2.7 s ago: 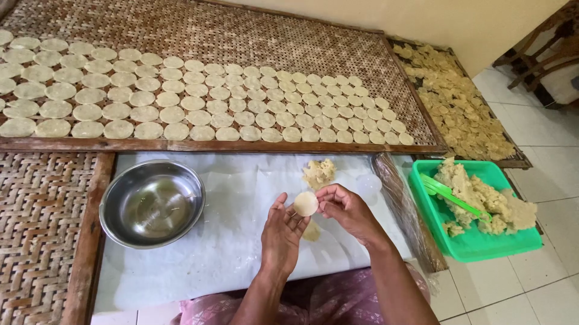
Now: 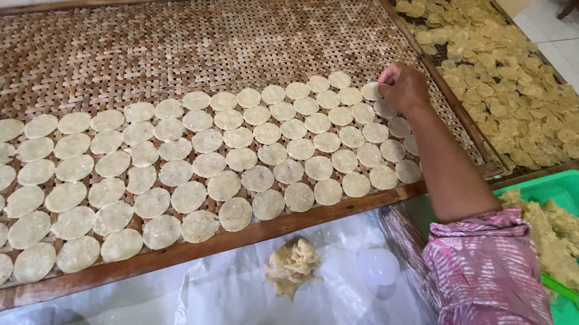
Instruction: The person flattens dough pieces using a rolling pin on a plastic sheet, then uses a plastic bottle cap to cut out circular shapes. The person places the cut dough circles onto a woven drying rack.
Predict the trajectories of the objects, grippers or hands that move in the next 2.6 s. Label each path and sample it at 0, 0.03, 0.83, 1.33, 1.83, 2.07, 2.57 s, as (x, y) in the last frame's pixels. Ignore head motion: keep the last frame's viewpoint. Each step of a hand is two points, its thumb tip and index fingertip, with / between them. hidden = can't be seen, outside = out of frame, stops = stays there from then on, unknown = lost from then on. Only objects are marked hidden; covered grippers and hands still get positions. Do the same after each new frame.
round dough circle: (371, 91) (371, 91) (371, 118) stops
right hand: (379, 89)/(382, 84) (379, 89)/(382, 84) (345, 243)/(351, 238) outside outside outside outside

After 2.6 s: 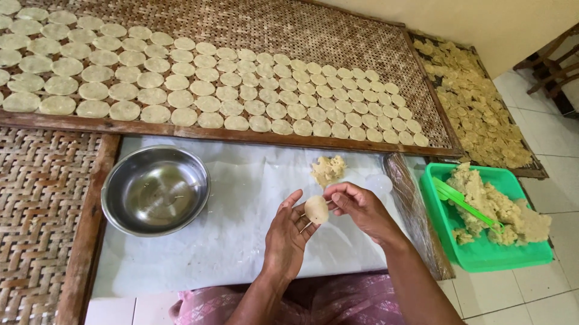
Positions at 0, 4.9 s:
round dough circle: (317, 209) (393, 76)
right hand: (335, 195)/(325, 195) (366, 134)/(363, 130)

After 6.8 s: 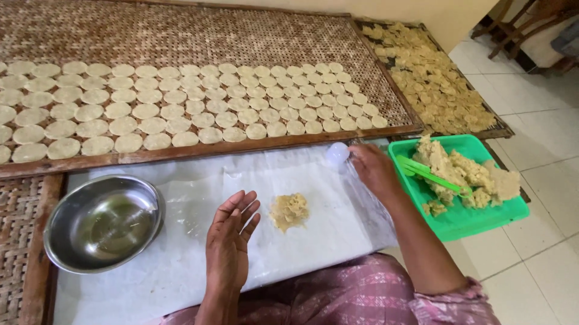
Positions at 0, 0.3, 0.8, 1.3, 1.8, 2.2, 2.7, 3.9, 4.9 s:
plastic-wrapped wooden rolling pin: (375, 185) (380, 193) (368, 178) (300, 207) (290, 194) (291, 197) (292, 203) (305, 233) (308, 230)
left hand: (236, 212)/(242, 195) (238, 212)/(243, 195) (243, 210)/(241, 191) (268, 186)/(260, 159) (264, 189)/(260, 160) (268, 198)/(258, 174) (268, 206)/(253, 189) (285, 250)/(268, 220) (269, 229)/(257, 217)
right hand: (354, 163)/(352, 152) (374, 200)/(393, 173) (374, 211)/(392, 177) (304, 220)/(294, 188) (298, 182)/(292, 166) (301, 186)/(293, 169) (306, 187)/(298, 170) (325, 217)/(327, 191) (361, 207)/(361, 194)

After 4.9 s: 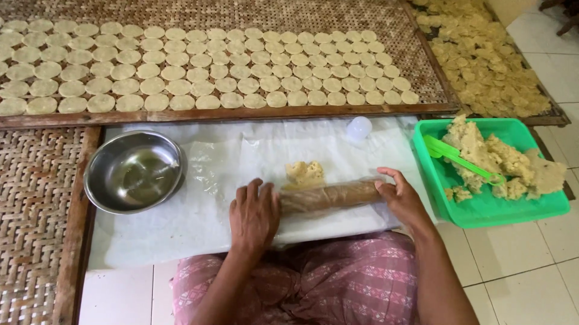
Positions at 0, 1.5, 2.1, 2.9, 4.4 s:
plastic-wrapped wooden rolling pin: (317, 199) (307, 168) (305, 174) (303, 175) (295, 169)
left hand: (280, 197)/(269, 185) (273, 144)/(285, 114) (287, 140)/(287, 109) (276, 155)/(275, 129) (264, 193)/(259, 163)
right hand: (376, 184)/(379, 172) (328, 192)/(332, 159) (330, 156)/(328, 137) (326, 156)/(322, 138) (325, 178)/(317, 151)

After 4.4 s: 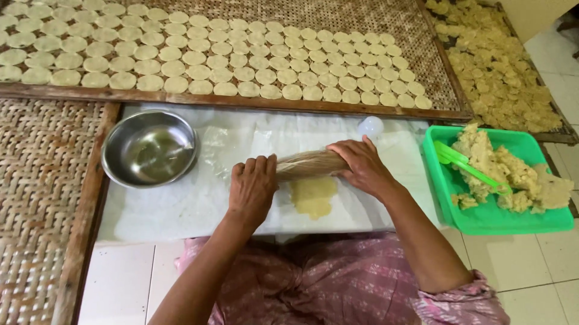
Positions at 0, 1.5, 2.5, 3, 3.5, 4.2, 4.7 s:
plastic-wrapped wooden rolling pin: (308, 164) (319, 179) (324, 198) (321, 208) (331, 180) (318, 198) (316, 166)
left hand: (275, 186)/(272, 156) (295, 178)/(280, 155) (305, 207)/(291, 179) (305, 224)/(295, 189) (295, 196)/(301, 160) (303, 194)/(292, 157) (281, 137)/(291, 102)
right hand: (337, 177)/(332, 149) (326, 152)/(322, 133) (354, 181)/(350, 160) (359, 194)/(362, 169) (360, 207)/(359, 172) (342, 193)/(345, 167) (345, 142)/(344, 125)

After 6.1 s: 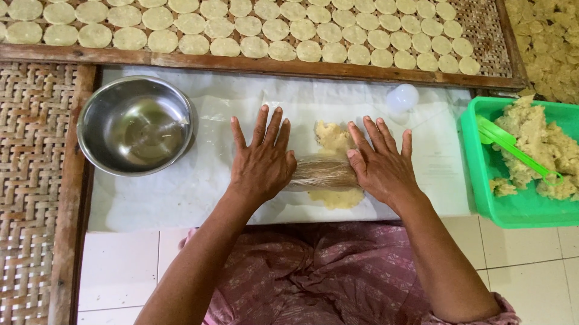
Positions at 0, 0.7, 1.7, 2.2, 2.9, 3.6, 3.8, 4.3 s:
plastic-wrapped wooden rolling pin: (321, 172) (320, 178) (320, 204) (315, 184) (322, 174) (322, 190) (326, 194) (328, 210)
left hand: (289, 153)/(283, 122) (288, 163)/(276, 133) (288, 203)/(274, 163) (282, 159)/(276, 119) (292, 151)/(285, 111) (298, 178)/(284, 148) (302, 185)/(287, 151) (305, 213)/(292, 171)
right hand: (352, 152)/(352, 126) (353, 160)/(357, 132) (358, 198)/(366, 165) (354, 157)/(350, 131) (344, 143)/(345, 118) (352, 175)/(367, 145) (355, 185)/(371, 152) (356, 216)/(380, 179)

